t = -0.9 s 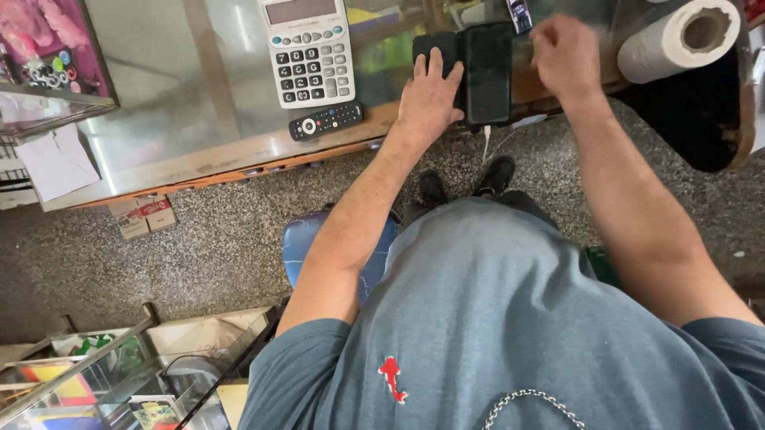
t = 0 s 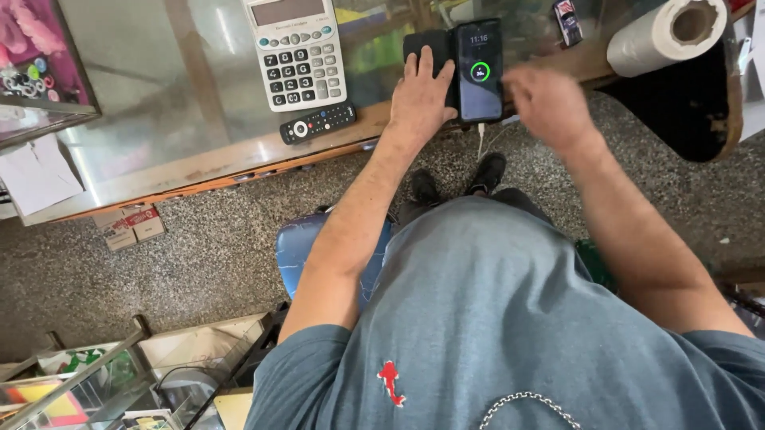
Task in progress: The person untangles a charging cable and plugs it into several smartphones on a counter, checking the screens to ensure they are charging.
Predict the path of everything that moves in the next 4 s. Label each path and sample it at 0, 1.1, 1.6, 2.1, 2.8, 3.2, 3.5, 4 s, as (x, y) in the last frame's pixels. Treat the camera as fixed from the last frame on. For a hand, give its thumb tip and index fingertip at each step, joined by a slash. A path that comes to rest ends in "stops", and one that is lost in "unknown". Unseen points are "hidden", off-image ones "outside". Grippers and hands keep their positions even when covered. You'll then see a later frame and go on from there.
right hand: (514, 86)/(504, 77) (501, 110)/(490, 98) (503, 112)/(490, 100) (523, 79)/(511, 64) (525, 131)/(536, 79) (526, 134)/(537, 80) (527, 125)/(525, 95) (502, 111)/(489, 97)

